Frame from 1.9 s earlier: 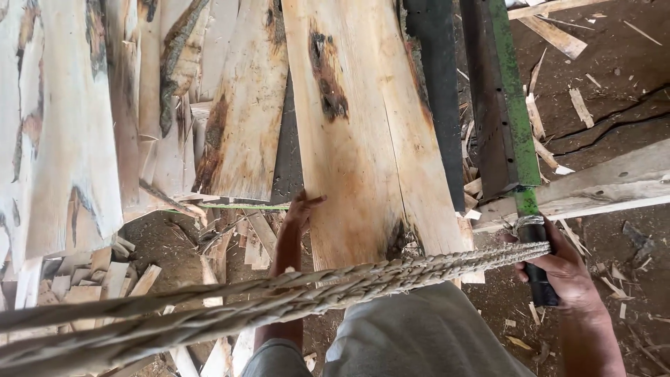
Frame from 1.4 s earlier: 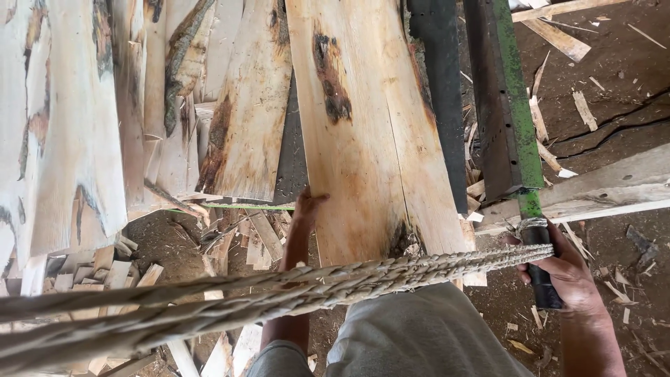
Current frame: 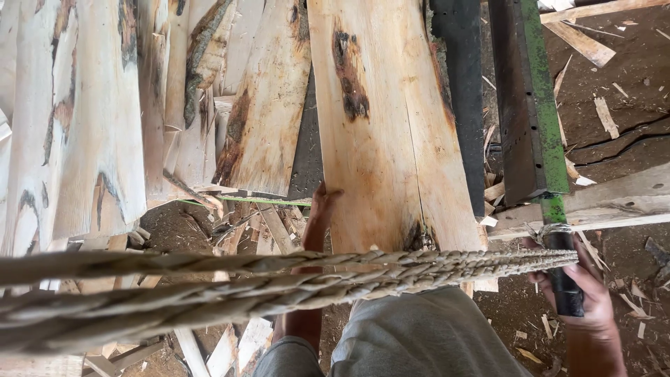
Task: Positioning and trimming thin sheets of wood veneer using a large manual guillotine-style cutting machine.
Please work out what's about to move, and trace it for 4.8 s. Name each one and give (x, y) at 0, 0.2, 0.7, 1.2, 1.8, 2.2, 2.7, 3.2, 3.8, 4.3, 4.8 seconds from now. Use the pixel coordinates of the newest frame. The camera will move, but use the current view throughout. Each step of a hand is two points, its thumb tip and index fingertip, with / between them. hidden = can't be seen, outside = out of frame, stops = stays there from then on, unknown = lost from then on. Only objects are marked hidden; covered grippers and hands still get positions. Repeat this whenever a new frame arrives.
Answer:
green guillotine blade arm with black handle: (538, 136) (542, 138) (542, 138) (542, 138) (542, 138) (542, 138) (533, 131) (538, 123) (537, 118) (516, 128) (521, 137)
wide split veneer sheet with dark knot: (389, 120) (391, 121) (387, 113) (415, 98) (394, 98) (397, 110) (404, 123) (405, 126) (403, 123) (407, 122) (412, 105)
left hand: (341, 193)/(337, 176) (344, 192)/(341, 175) (365, 150)/(366, 127) (477, 173)/(457, 135) (361, 212)/(339, 203) (374, 235)/(385, 234) (400, 253)/(405, 248) (408, 260)/(412, 268) (418, 246)/(421, 245) (417, 244)/(421, 248) (422, 197)/(421, 202)
right hand: (571, 261)/(550, 230) (543, 250)/(517, 241) (488, 241)/(465, 236) (462, 232)/(436, 232) (423, 231)/(437, 201) (443, 248)/(454, 218) (590, 265)/(536, 254) (556, 277)/(551, 243) (556, 275)/(552, 247) (516, 273)/(529, 256) (528, 279)/(544, 257)

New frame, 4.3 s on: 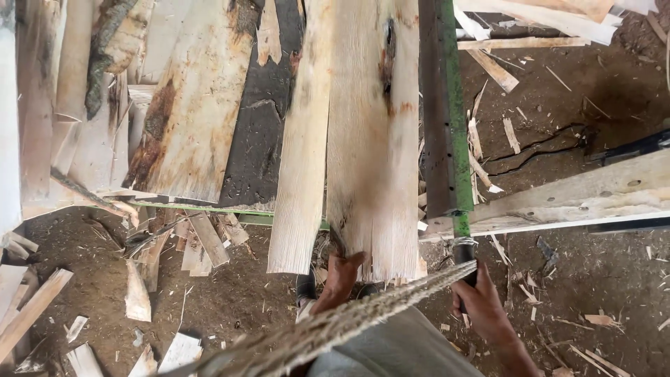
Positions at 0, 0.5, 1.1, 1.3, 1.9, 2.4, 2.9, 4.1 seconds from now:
green guillotine blade arm with black handle: (450, 136) (455, 145) (449, 146) (457, 142) (446, 146) (455, 146) (461, 162) (461, 162)
wide split veneer sheet with dark knot: (351, 126) (356, 108) (356, 112) (352, 110) (356, 108) (359, 107) (350, 140) (362, 107)
left hand: (362, 249)/(366, 253) (367, 201)/(366, 206) (368, 201)/(368, 201) (365, 200)/(363, 208) (363, 203)/(367, 203) (365, 209)/(362, 203) (351, 230)/(342, 214) (349, 257)/(347, 244)
right hand: (451, 275)/(462, 257) (461, 279)/(475, 257) (453, 285)/(465, 262) (463, 280)/(476, 259) (453, 284)/(461, 265) (462, 275)/(473, 245) (425, 240)/(419, 238) (446, 265)/(442, 258)

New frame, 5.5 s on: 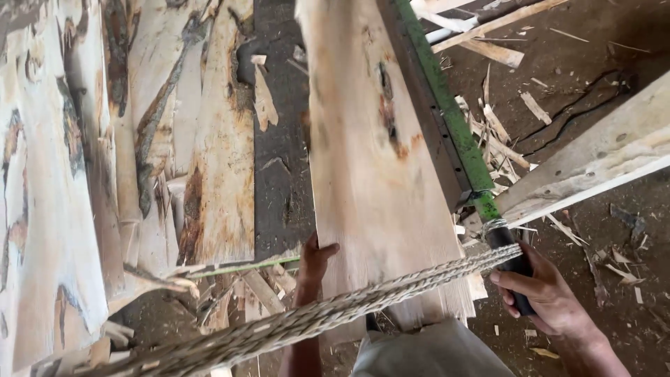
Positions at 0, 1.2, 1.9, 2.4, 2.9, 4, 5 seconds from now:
green guillotine blade arm with black handle: (448, 126) (429, 118) (427, 124) (433, 134) (430, 138) (426, 145) (439, 173)
wide split veneer sheet with dark knot: (372, 162) (359, 143) (359, 154) (363, 148) (359, 127) (362, 130) (360, 163)
left hand: (337, 248)/(332, 229) (323, 232)/(319, 210) (319, 234)/(320, 223) (314, 230)/(331, 222) (330, 187)/(324, 175) (412, 220)/(393, 191) (428, 221)/(408, 190)
right hand: (497, 276)/(494, 243) (465, 286)/(477, 248) (464, 281)/(481, 247) (478, 284)/(491, 250) (476, 291)/(482, 263) (457, 277)/(467, 258) (474, 283)/(485, 265)

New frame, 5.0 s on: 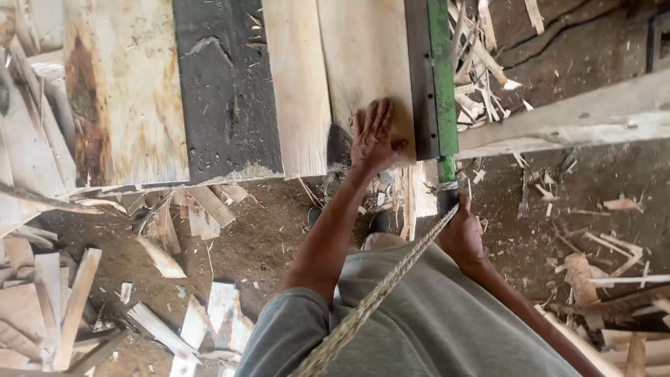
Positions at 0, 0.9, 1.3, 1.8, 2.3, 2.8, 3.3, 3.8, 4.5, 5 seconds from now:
green guillotine blade arm with black handle: (440, 89) (487, 72) (486, 36) stops
wide split veneer sheet with dark knot: (340, 73) (347, 48) (336, 43) (338, 20) outside (347, 46) stops
long narrow veneer strip: hidden (444, 71) (402, 94) (413, 43) (490, 56) (562, 73) (555, 49) (349, 16) (285, 35) (258, 54)
left hand: (407, 143)/(391, 100) (377, 124)/(368, 103) (365, 121)/(357, 101) (368, 123)/(358, 104) (380, 115)/(371, 93) (561, 48)/(544, 43) outside (358, 96)/(367, 78) (316, 143)/(319, 144) (294, 146)/(291, 139)
right hand: (441, 215)/(457, 198) (450, 224)/(452, 195) (405, 190)/(410, 184) (416, 149)/(405, 129) (513, 100)/(529, 103) (614, 147)/(610, 148) (561, 200)/(613, 212) (419, 249)/(417, 204) (507, 204)/(501, 192) (511, 190)/(506, 180)

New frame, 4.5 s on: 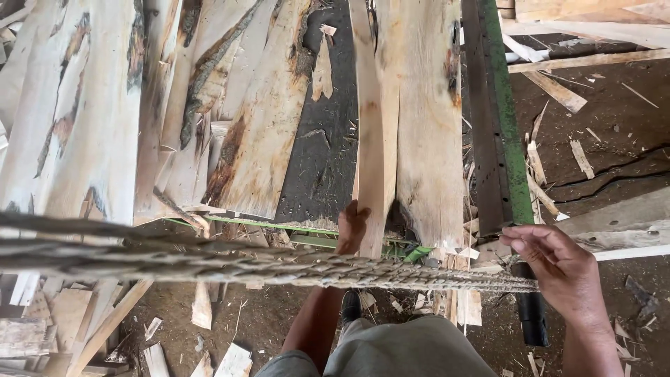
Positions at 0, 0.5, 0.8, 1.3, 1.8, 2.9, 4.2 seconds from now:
green guillotine blade arm with black handle: (502, 136) (502, 136) (502, 136) (502, 136) (510, 146) (513, 141) (520, 94)
wide split veneer sheet with dark knot: (421, 120) (421, 120) (421, 120) (421, 120) (421, 115) (419, 148) (469, 111)
long narrow veneer strip: (370, 126) (351, 131) (347, 131) (319, 134) (318, 111) stops
left hand: (366, 208)/(368, 210) (349, 206)/(347, 202) (348, 211)/(345, 209) (314, 198)/(302, 183) (368, 205)/(349, 193) (359, 257)/(349, 241) (358, 247)/(352, 228)
right hand: (520, 245)/(514, 235) (523, 239)/(519, 231) (522, 241)/(520, 233) (550, 251)/(548, 242) (535, 287)/(522, 251) (514, 284)/(518, 260) (478, 268)/(499, 228)

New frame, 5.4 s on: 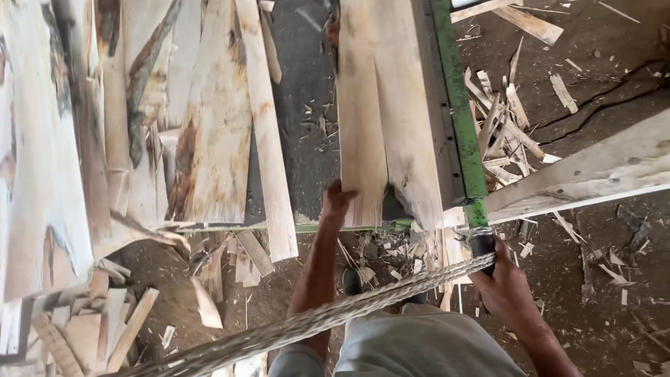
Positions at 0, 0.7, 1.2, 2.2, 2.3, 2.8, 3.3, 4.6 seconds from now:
green guillotine blade arm with black handle: (461, 126) (449, 121) (453, 116) (445, 113) (446, 106) (447, 100) (438, 110) (443, 132)
wide split veneer sheet with dark knot: (385, 105) (382, 103) (380, 128) (384, 141) (381, 137) (364, 116) (360, 124) (394, 138)
left hand: (356, 193)/(353, 181) (358, 189)/(358, 178) (360, 238)/(345, 219) (353, 255)/(362, 239) (351, 252)/(359, 236) (360, 248)/(355, 230) (362, 257)/(358, 242) (390, 237)/(381, 224)
right hand: (470, 270)/(489, 238) (456, 267)/(468, 250) (476, 275)/(467, 261) (449, 278)/(461, 244) (448, 277)/(462, 240) (436, 288)/(452, 244) (432, 290)/(454, 245) (459, 276)/(467, 255)

